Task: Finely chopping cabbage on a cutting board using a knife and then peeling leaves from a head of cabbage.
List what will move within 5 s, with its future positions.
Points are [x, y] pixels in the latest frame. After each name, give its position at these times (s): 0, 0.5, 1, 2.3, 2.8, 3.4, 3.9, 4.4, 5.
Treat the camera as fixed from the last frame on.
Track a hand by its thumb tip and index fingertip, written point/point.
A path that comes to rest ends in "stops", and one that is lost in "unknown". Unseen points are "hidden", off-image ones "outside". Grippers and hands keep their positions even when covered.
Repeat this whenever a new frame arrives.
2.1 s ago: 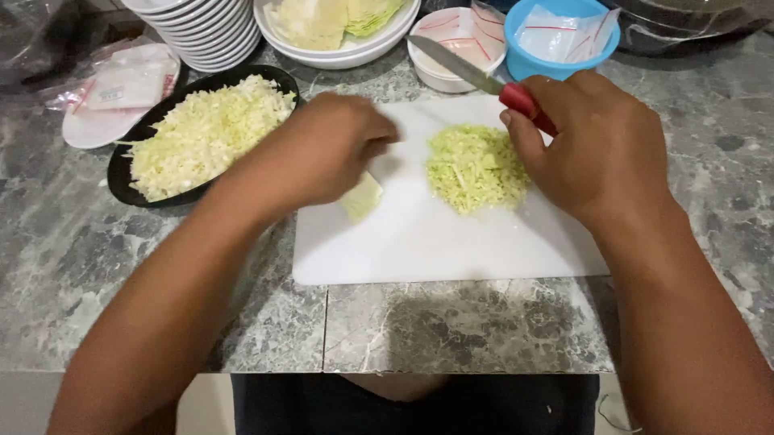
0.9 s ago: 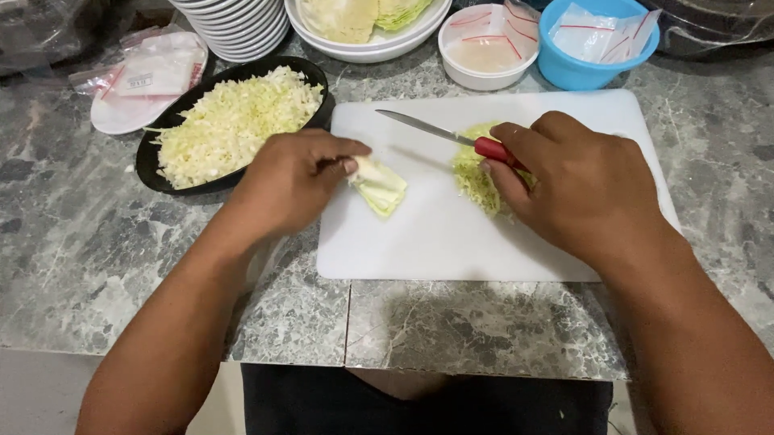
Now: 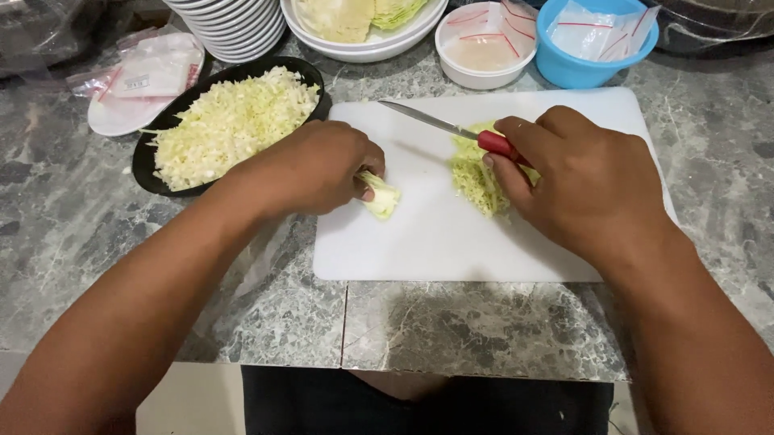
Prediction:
red-handled knife: [462, 132] [459, 135] [459, 139] [394, 225] [397, 217] [390, 227] [393, 219] [391, 223] [382, 217]
small piece of cabbage: [379, 195] [370, 193] [363, 192] [371, 199] [373, 198] [372, 201] [372, 202] stops
left hand: [367, 194]/[377, 182] [369, 203]/[370, 179] [343, 201]/[352, 196] [363, 215]/[373, 198] [363, 215]/[373, 198] [364, 214]/[373, 200] [362, 212]/[371, 201] stops
right hand: [498, 153]/[505, 137] [497, 157]/[503, 138] [496, 159]/[503, 139] [421, 316]/[408, 242] [426, 303]/[409, 230] [420, 318]/[401, 244] [420, 308]/[406, 229] [414, 314]/[402, 239] [416, 305]/[394, 229]

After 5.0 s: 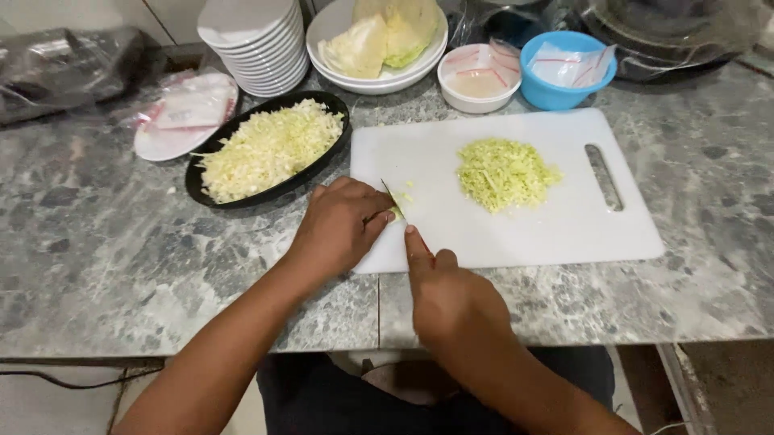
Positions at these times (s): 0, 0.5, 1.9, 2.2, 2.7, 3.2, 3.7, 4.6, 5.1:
right hand: [438, 297]/[416, 230] [430, 274]/[417, 222] [426, 284]/[417, 226] [436, 275]/[424, 216] [427, 285]/[416, 233] [425, 278]/[415, 223] [425, 285]/[410, 234] [430, 290]/[415, 233] [420, 286]/[407, 237]

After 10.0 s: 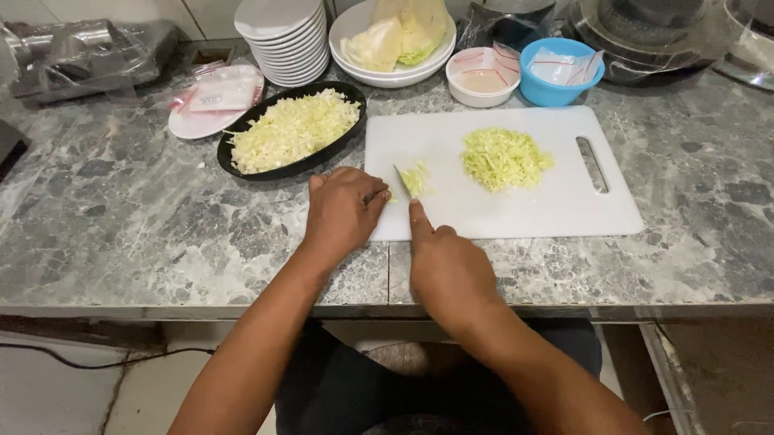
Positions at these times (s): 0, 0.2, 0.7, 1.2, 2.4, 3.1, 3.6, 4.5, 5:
red-handled knife: [411, 198] [403, 201] [400, 202] [407, 197] [399, 202] [407, 198] [398, 203] [406, 198] [391, 199]
right hand: [430, 253]/[420, 207] [431, 257]/[415, 213] [424, 259]/[408, 213] [428, 250]/[417, 207] [426, 257]/[410, 212] [428, 251]/[417, 208] [423, 254]/[408, 214] [423, 249]/[415, 208] [411, 246]/[398, 211]

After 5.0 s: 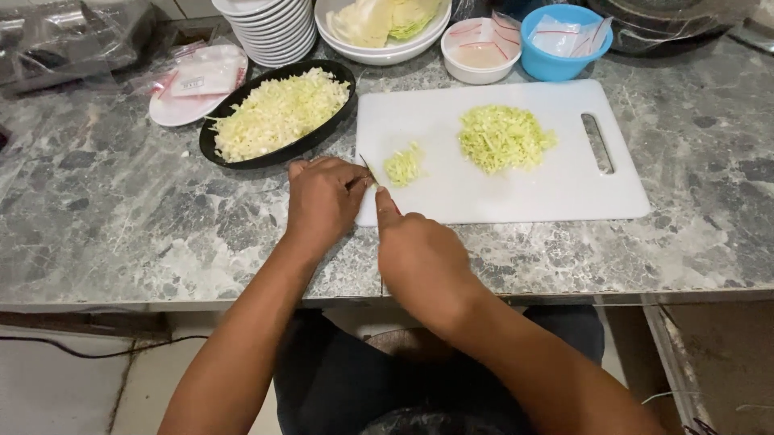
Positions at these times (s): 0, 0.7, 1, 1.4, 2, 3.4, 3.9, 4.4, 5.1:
red-handled knife: [379, 186] [384, 188] [381, 188] [378, 190] [447, 152] [445, 166] [455, 154] [435, 157] [449, 164]
small piece of cabbage: [371, 182] [372, 185] [370, 183] [370, 183] [411, 163] stops
left hand: [364, 179]/[368, 178] [362, 178]/[367, 176] [361, 176]/[368, 177] [361, 178]/[365, 178] [389, 174]/[397, 170] [391, 152]/[395, 135] [417, 173]/[408, 139] [425, 189]/[431, 150] [418, 177]/[402, 134]
right hand: [400, 235]/[387, 198] [407, 239]/[397, 201] [407, 244]/[394, 201] [407, 246]/[390, 200] [467, 205]/[458, 163] [467, 193]/[461, 167] [477, 175]/[470, 151] [462, 176]/[455, 161] [484, 190]/[472, 168]

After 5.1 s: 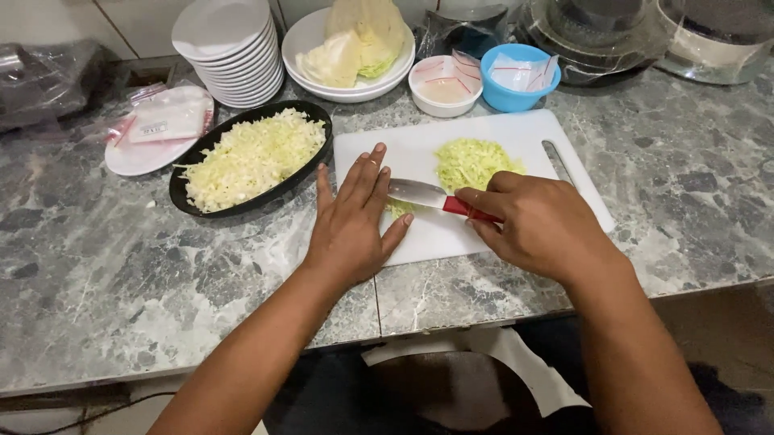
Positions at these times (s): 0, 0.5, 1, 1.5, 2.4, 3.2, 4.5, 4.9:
red-handled knife: [440, 201] [435, 194] [430, 145] [426, 149] [470, 141] [483, 146] [435, 153] [422, 161]
left hand: [410, 214]/[390, 172] [381, 203]/[372, 202] [393, 200]/[376, 169] [373, 193]/[360, 153] [404, 197]/[379, 151] [403, 211]/[394, 160] [388, 214]/[423, 205] [391, 176]/[402, 167]
right hand: [476, 224]/[462, 202] [475, 216]/[459, 195] [462, 163]/[450, 141] [458, 165]/[448, 144] [500, 154]/[494, 135] [521, 154]/[511, 135] [475, 176]/[454, 154] [457, 215]/[435, 168]

